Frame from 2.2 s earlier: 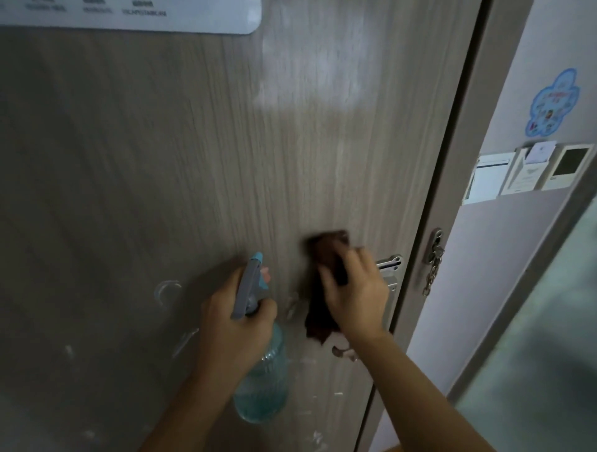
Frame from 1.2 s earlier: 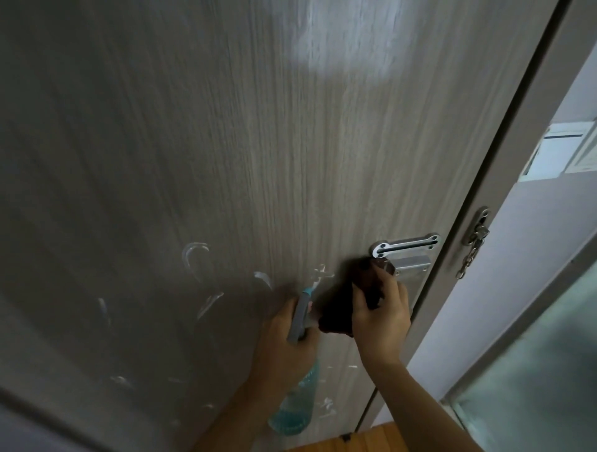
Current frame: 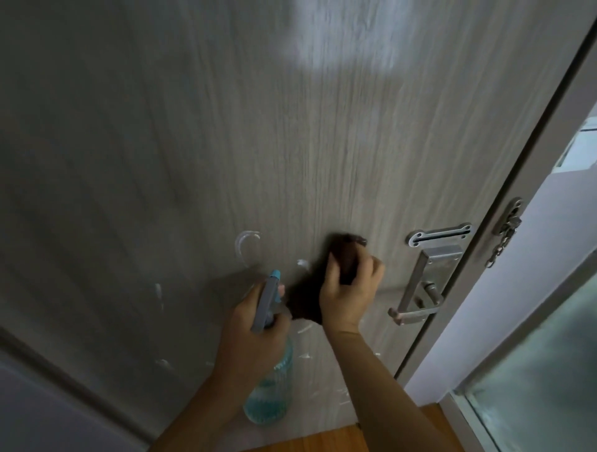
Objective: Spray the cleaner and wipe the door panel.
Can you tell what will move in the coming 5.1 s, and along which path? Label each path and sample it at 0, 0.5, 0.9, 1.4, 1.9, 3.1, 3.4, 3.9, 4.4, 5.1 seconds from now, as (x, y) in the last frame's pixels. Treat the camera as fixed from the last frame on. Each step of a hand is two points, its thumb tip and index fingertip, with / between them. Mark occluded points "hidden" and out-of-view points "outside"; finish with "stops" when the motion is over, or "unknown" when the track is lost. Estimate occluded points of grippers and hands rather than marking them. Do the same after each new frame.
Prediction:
teal spray bottle: (273, 371) (249, 360) (236, 380) (258, 396) (219, 398) (176, 385) (179, 386) (180, 396) (160, 410) (182, 397)
dark brown cloth: (324, 280) (354, 263) (339, 272) (349, 280) (266, 287) (276, 240) (251, 259) (286, 255) (276, 265) (274, 272)
left hand: (276, 316)/(288, 295) (242, 307)/(250, 287) (237, 324)/(240, 320) (280, 318)/(274, 330) (223, 338)/(228, 330) (179, 326)/(189, 295) (182, 325)/(189, 295) (185, 336)/(190, 308) (166, 352)/(174, 326) (186, 348)/(191, 326)
right hand: (333, 259)/(349, 244) (361, 246)/(382, 235) (327, 275)/(353, 255) (356, 269)/(377, 251) (274, 283)/(286, 256) (280, 234)/(290, 198) (259, 271)/(244, 235) (286, 263)/(288, 230) (279, 256)/(296, 231) (273, 260)/(281, 236)

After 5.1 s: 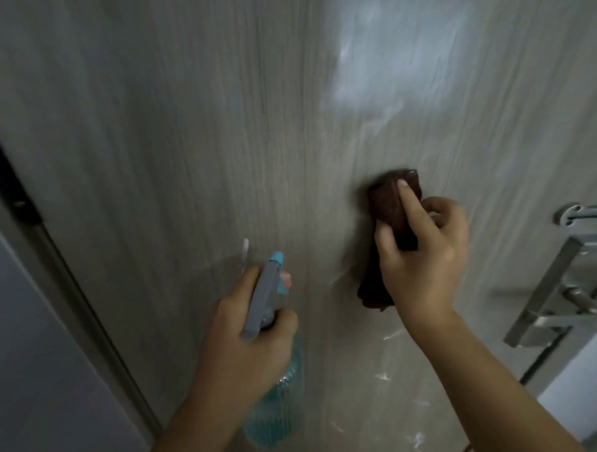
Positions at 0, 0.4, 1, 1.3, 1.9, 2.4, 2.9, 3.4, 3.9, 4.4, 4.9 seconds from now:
teal spray bottle: (280, 375) (270, 359) (277, 397) (290, 391) (210, 378) (186, 390) (180, 376) (183, 371) (175, 363) (173, 353) (171, 362)
dark brown cloth: (389, 235) (378, 244) (382, 264) (395, 269) (395, 252) (357, 234) (304, 230) (289, 218) (272, 250) (261, 291) (360, 151)
left hand: (284, 312)/(293, 283) (281, 297)/(293, 288) (304, 364)/(309, 349) (314, 362)/(314, 348) (221, 334)/(223, 325) (196, 354)/(197, 335) (186, 350)/(191, 315) (189, 339)/(184, 313) (176, 327)/(171, 318) (170, 317)/(165, 302) (173, 331)/(168, 301)
right hand: (388, 221)/(405, 188) (376, 226)/(405, 190) (367, 250)/(390, 212) (385, 246)/(406, 223) (404, 231)/(422, 224) (350, 224)/(377, 193) (295, 219)/(304, 180) (282, 204)/(281, 165) (258, 241)/(242, 210) (240, 288)/(226, 253) (373, 130)/(409, 81)

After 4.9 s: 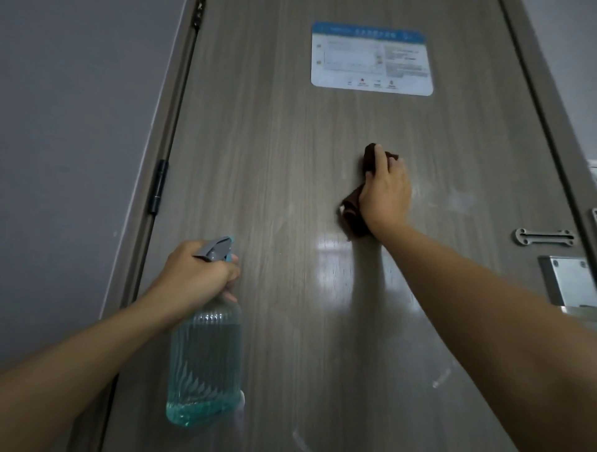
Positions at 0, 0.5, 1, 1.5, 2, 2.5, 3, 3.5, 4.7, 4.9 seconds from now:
teal spray bottle: (207, 339) (204, 320) (319, 304) (373, 301) (293, 326) (201, 445) outside outside outside outside
dark brown cloth: (367, 191) (287, 269) (402, 252) (472, 211) (383, 253) (317, 300) (296, 346) (309, 371) outside outside
left hand: (235, 275)/(227, 271) (227, 260)/(231, 250) (344, 251)/(335, 251) (385, 253)/(380, 244) (321, 269)/(311, 267) (231, 361)/(236, 353) outside outside outside outside
right hand: (372, 173)/(384, 150) (276, 264)/(279, 228) (395, 240)/(408, 209) (482, 189)/(488, 184) (380, 238)/(385, 209) (314, 288)/(318, 253) (290, 329)/(290, 300) (305, 355)/(308, 323) (354, 435)/(363, 395) (353, 434)/(362, 394)

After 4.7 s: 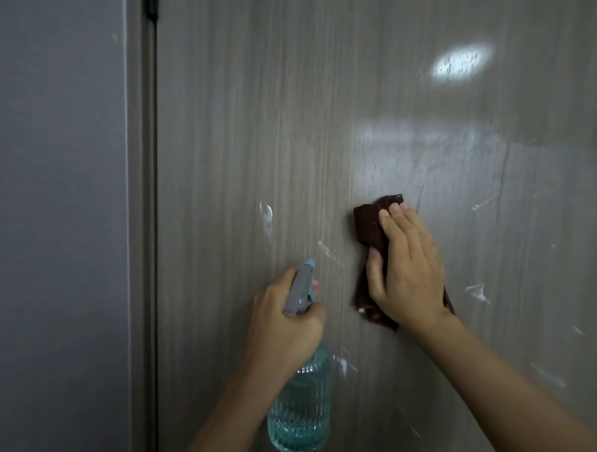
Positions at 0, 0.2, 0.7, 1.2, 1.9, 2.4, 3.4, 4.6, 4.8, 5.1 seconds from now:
teal spray bottle: (301, 371) (285, 361) (262, 355) (220, 358) (230, 361) (225, 361) (229, 365) (209, 356) stops
dark brown cloth: (381, 259) (379, 259) (362, 259) (323, 263) (313, 286) (317, 268) (320, 211) (278, 182) (258, 268) (274, 185)
left hand: (311, 304)/(318, 296) (287, 293)/(294, 285) (264, 285)/(272, 270) (228, 287)/(236, 277) (240, 290)/(243, 278) (236, 290)/(239, 277) (237, 295)/(240, 285) (216, 287)/(218, 278) (212, 288)/(212, 279) (211, 287)/(213, 277)
right hand: (378, 244)/(391, 211) (377, 244)/(390, 210) (357, 254)/(379, 214) (319, 265)/(329, 216) (306, 291)/(292, 252) (299, 284)/(320, 215) (297, 220)/(339, 164) (256, 184)/(296, 134) (243, 279)/(262, 219) (249, 185)/(295, 133)

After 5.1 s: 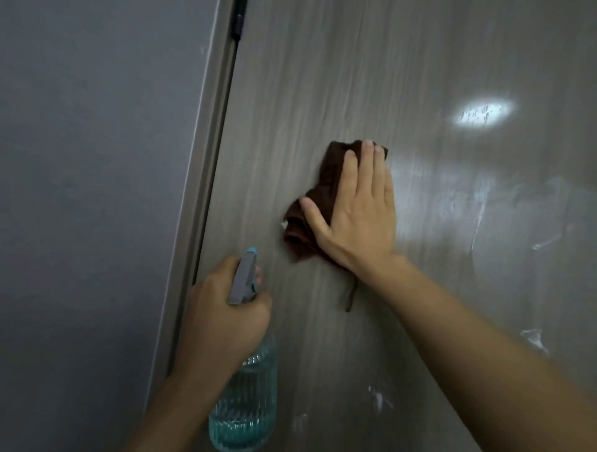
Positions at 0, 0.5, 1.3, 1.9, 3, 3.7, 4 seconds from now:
teal spray bottle: (246, 365) (240, 369) (245, 364) (364, 318) (587, 353) (558, 338) (530, 314)
dark brown cloth: (330, 200) (321, 278) (325, 274) (404, 262) outside outside outside
left hand: (257, 294)/(263, 283) (251, 293)/(257, 284) (254, 304)/(262, 285) (389, 262)/(389, 252) outside (547, 278)/(573, 268) (542, 255)/(551, 243)
right hand: (307, 197)/(357, 153) (305, 289)/(321, 227) (312, 284)/(333, 224) (387, 272)/(414, 213) outside outside outside

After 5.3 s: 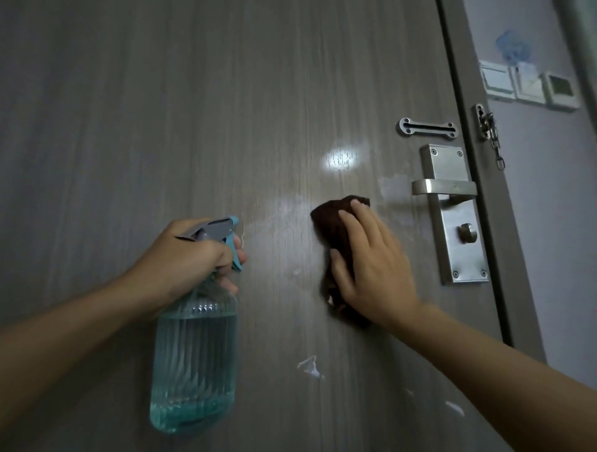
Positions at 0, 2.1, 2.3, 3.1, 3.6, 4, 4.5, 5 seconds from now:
teal spray bottle: (198, 334) (218, 334) (255, 325) (325, 358) outside outside outside outside
dark brown cloth: (341, 256) (398, 244) (393, 218) (418, 307) (521, 417) (523, 434) (509, 446) (486, 434)
left hand: (215, 269)/(229, 254) (254, 257)/(251, 241) (272, 269)/(293, 245) (341, 292)/(352, 275) (417, 410)/(420, 395) outside outside outside
right hand: (334, 249)/(346, 214) (402, 225)/(411, 197) (395, 198)/(402, 175) (420, 307)/(412, 267) (516, 415)/(529, 367) (522, 429)/(529, 380) (513, 440)/(511, 389) (476, 420)/(494, 379)

